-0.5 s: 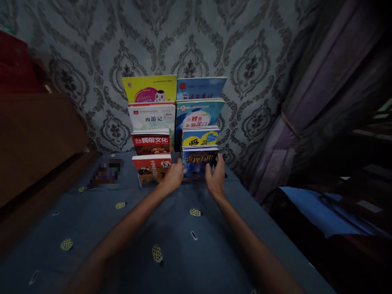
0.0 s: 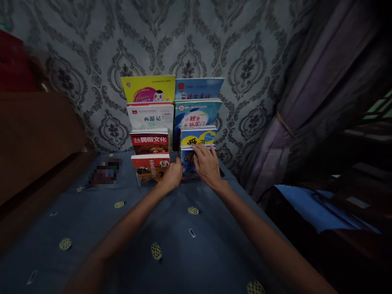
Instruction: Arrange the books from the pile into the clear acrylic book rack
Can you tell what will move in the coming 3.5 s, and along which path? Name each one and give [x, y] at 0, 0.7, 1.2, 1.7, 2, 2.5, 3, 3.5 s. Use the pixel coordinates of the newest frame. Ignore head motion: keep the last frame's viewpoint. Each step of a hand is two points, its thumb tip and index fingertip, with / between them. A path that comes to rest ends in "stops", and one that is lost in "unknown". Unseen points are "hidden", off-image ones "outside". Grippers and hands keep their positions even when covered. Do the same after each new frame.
left hand: [183, 167]/[182, 162] [181, 165]/[182, 161] [184, 157]/[180, 144] [183, 158]/[181, 145] [183, 159]/[181, 148] [183, 159]/[180, 148] [185, 176]/[183, 159] [147, 172]/[152, 161]
right hand: [195, 155]/[191, 146] [196, 154]/[193, 145] [210, 140]/[208, 134] [219, 143]/[208, 142] [215, 148]/[207, 147] [215, 149]/[208, 146] unknown

